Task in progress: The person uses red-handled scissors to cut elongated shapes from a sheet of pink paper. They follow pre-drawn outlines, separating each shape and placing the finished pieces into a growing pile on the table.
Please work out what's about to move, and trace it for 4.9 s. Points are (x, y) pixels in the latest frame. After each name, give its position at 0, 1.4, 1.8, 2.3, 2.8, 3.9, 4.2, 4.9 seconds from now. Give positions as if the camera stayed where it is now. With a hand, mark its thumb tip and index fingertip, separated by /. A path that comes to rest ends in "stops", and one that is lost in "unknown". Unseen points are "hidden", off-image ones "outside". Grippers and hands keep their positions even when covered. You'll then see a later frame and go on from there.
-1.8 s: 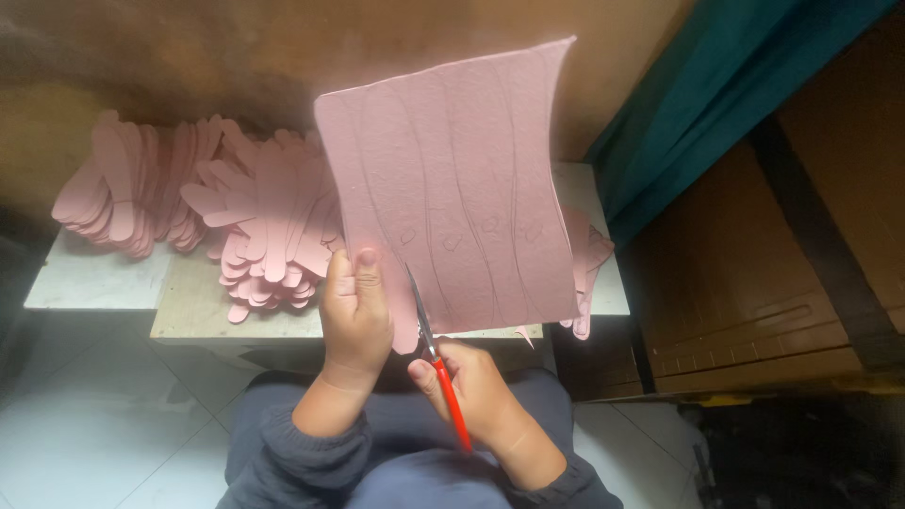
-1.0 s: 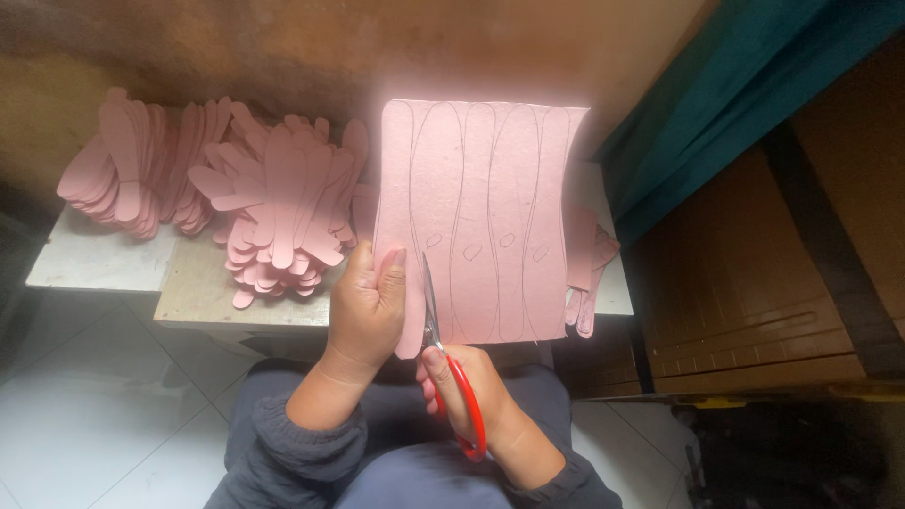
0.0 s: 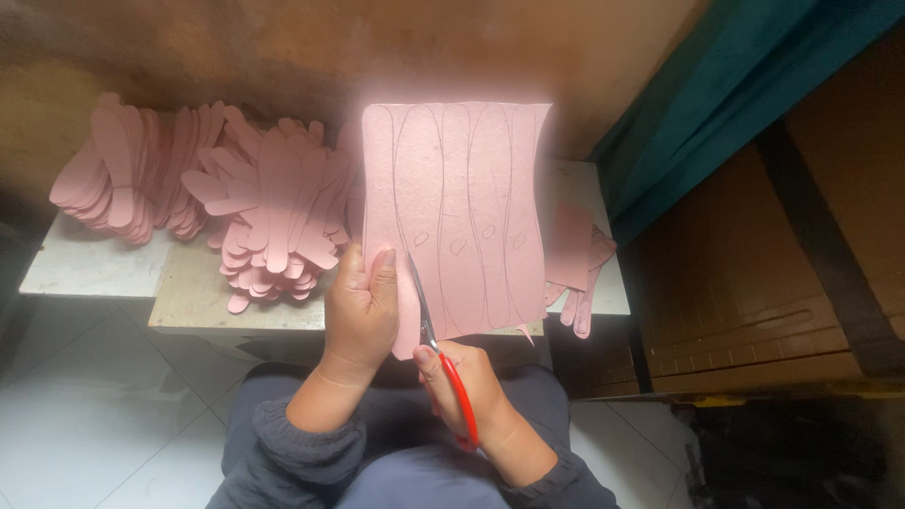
red-handled scissors: (437, 355) (429, 348) (435, 349) (437, 346) (438, 354) (443, 364) (444, 366) (461, 377)
pink paper sheet with drawn outlines: (455, 222) (471, 233) (469, 224) (472, 226) (457, 228) (463, 242) (457, 240) (481, 249)
elongated pink paper cutout: hidden hidden hidden hidden hidden (399, 314) (398, 310) (422, 326)
left hand: (390, 255)/(388, 264) (387, 265)/(392, 276) (395, 268)/(399, 286) (398, 269)/(397, 286) (377, 255)/(381, 269) (378, 261)/(381, 274) (374, 260)/(382, 274) (401, 272)/(406, 286)
right hand: (418, 349)/(426, 382) (423, 357)/(415, 370) (434, 364)/(417, 366) (429, 353)/(426, 373) (422, 362)/(431, 369) (426, 372)/(420, 376) stops

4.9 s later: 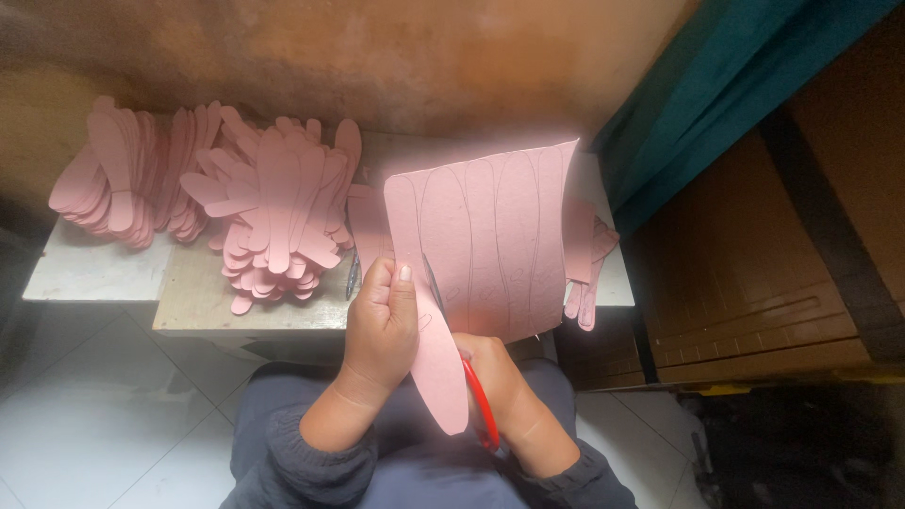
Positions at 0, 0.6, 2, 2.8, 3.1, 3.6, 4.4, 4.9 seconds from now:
red-handled scissors: (468, 373) (454, 364) (430, 293) (418, 282) (439, 284) (432, 275) (435, 287) (430, 284)
pink paper sheet with drawn outlines: (485, 245) (467, 246) (472, 257) (474, 260) (494, 263) (491, 262) (488, 269) (484, 271)
elongated pink paper cutout: (427, 324) (408, 326) (439, 362) (435, 360) (454, 375) (456, 369) (469, 388) (463, 387)
left hand: (405, 270)/(410, 284) (376, 247)/(379, 268) (396, 263)/(394, 288) (390, 262)/(395, 280) (414, 274)/(417, 296) (413, 271)/(411, 297) (407, 269)/(423, 287) (403, 268)/(418, 286)
right hand: (435, 369)/(429, 363) (432, 373)/(428, 371) (430, 372)/(426, 364) (426, 370)/(426, 370) (434, 371)/(430, 367) (434, 366)/(432, 365) (428, 362)/(428, 362) (426, 352)/(426, 353)

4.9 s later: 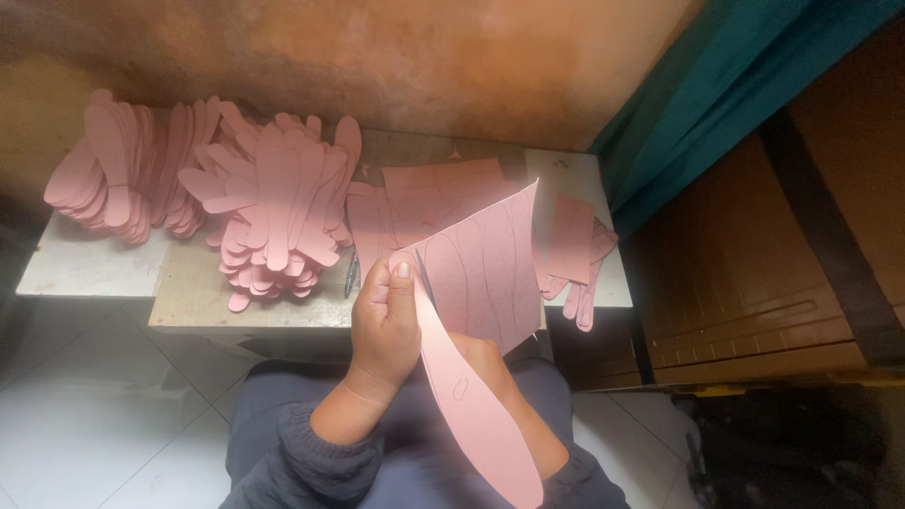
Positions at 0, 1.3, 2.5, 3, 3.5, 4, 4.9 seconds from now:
red-handled scissors: (428, 284) (459, 332) (460, 340) (462, 337) (466, 335) (456, 302) (469, 291)
pink paper sheet with drawn outlines: (484, 271) (516, 279) (508, 280) (523, 294) (525, 310) (512, 275) (515, 279)
elongated pink paper cutout: (461, 387) (474, 407) (450, 412) (434, 415) (414, 419) (393, 385) (377, 364)
left hand: (402, 267)/(417, 286) (424, 280)/(432, 300) (433, 271)/(444, 285) (430, 274)/(438, 292) (443, 285)/(448, 291) (426, 252)/(432, 258) (439, 248)/(446, 254)
right hand: (424, 352)/(424, 353) (442, 352)/(446, 352) (433, 346)/(437, 340) (449, 347)/(449, 349) (447, 349)/(459, 357) (441, 313)/(450, 327) (453, 306)/(464, 321)

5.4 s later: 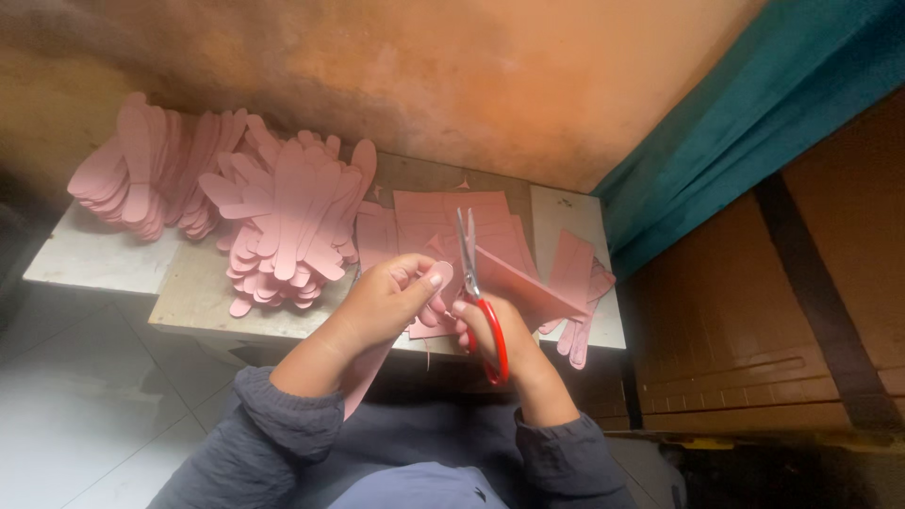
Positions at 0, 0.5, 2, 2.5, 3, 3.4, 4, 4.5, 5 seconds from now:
red-handled scissors: (477, 300) (461, 322) (462, 347) (478, 325) (502, 322) (493, 335) (447, 385) stops
pink paper sheet with drawn outlines: (523, 290) (495, 273) stops
elongated pink paper cutout: (363, 376) (285, 362) (279, 361) (324, 331) (415, 240) (389, 249) (394, 266) (390, 271) (387, 270)
left hand: (438, 278)/(445, 282) (421, 282)/(427, 283) (420, 304)/(421, 301) (443, 367)/(445, 264) (426, 292)/(415, 250) (397, 276)/(404, 266) (407, 309)/(406, 285) stops
right hand: (460, 306)/(460, 320) (437, 340)/(438, 339) (449, 361)/(458, 372) (449, 347)/(446, 345) (467, 323)/(464, 319) (464, 356)/(455, 344) (409, 403)/(416, 393) (412, 407)/(423, 391) (419, 405)/(435, 398)

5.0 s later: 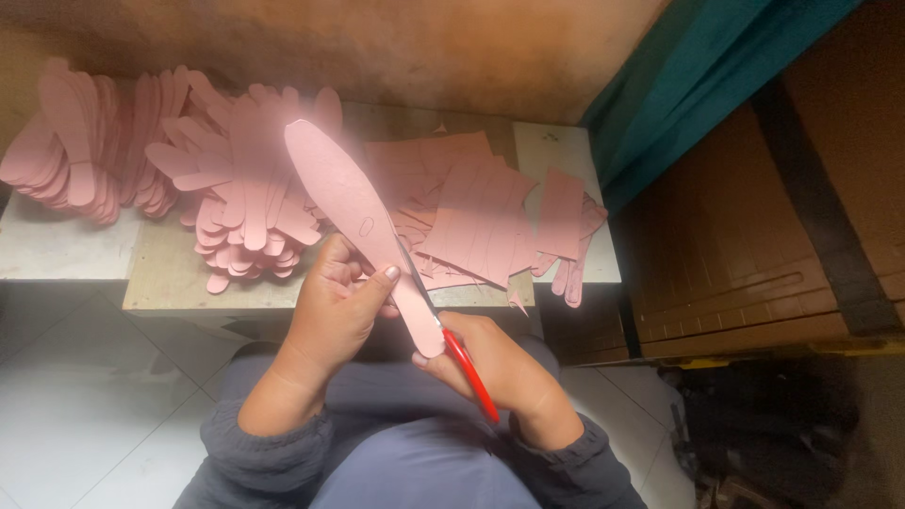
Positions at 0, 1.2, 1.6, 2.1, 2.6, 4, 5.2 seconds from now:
red-handled scissors: (447, 336) (442, 340) (454, 361) (453, 357) (456, 353) (422, 287) (422, 276)
elongated pink paper cutout: (366, 229) (354, 225) (367, 236) (366, 234) (360, 237) (382, 274) (396, 287)
left hand: (392, 269)/(386, 243) (385, 264)/(376, 240) (398, 275)/(395, 247) (396, 273)/(391, 246) (390, 271)/(389, 249) (402, 289)/(408, 286) (397, 281)/(408, 274)
right hand: (416, 362)/(433, 352) (431, 355)/(436, 361) (428, 352)/(404, 324) (427, 346)/(401, 316) (431, 349)/(431, 345) (432, 357)/(433, 354) (439, 354)/(445, 355)

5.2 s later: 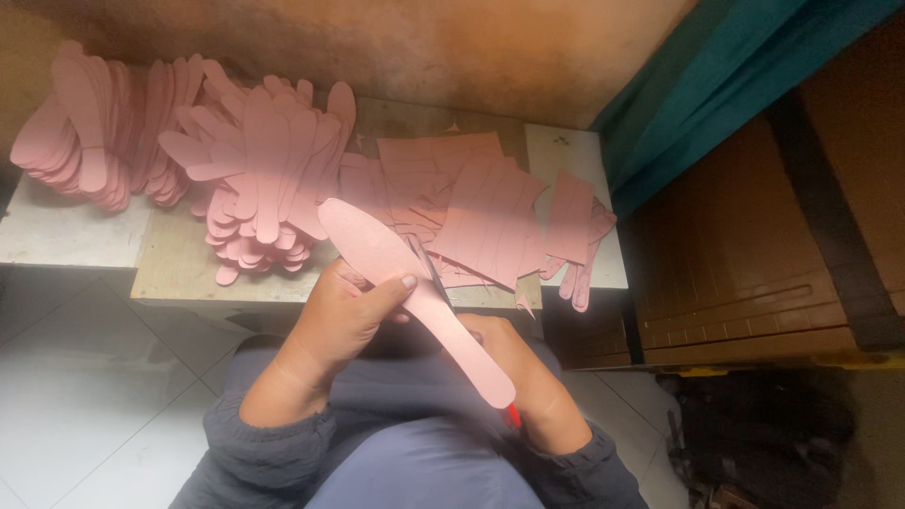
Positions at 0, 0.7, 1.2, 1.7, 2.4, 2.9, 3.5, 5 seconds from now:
red-handled scissors: (431, 276) (435, 286) (486, 293) (450, 320) (446, 334) (495, 323) (541, 282) (491, 292)
pink paper sheet with drawn outlines: (492, 221) (492, 221) (492, 221) (492, 221) (492, 221) (498, 211) (467, 154) (410, 42)
elongated pink paper cutout: (407, 286) (410, 291) (411, 284) (406, 263) (277, 134) (276, 174) stops
left hand: (408, 280)/(419, 273) (409, 286)/(421, 280) (410, 283)/(415, 265) (402, 251)/(419, 251) (329, 170)/(290, 141) (485, 263)/(443, 199) (383, 188)/(383, 185) (405, 201)/(410, 189)
right hand: (446, 354)/(452, 355) (440, 356)/(441, 351) (462, 304)/(455, 312) (417, 347)/(425, 320) (414, 351)/(425, 352) (463, 325)/(465, 330) (509, 271)/(504, 272) (458, 304)/(457, 276)

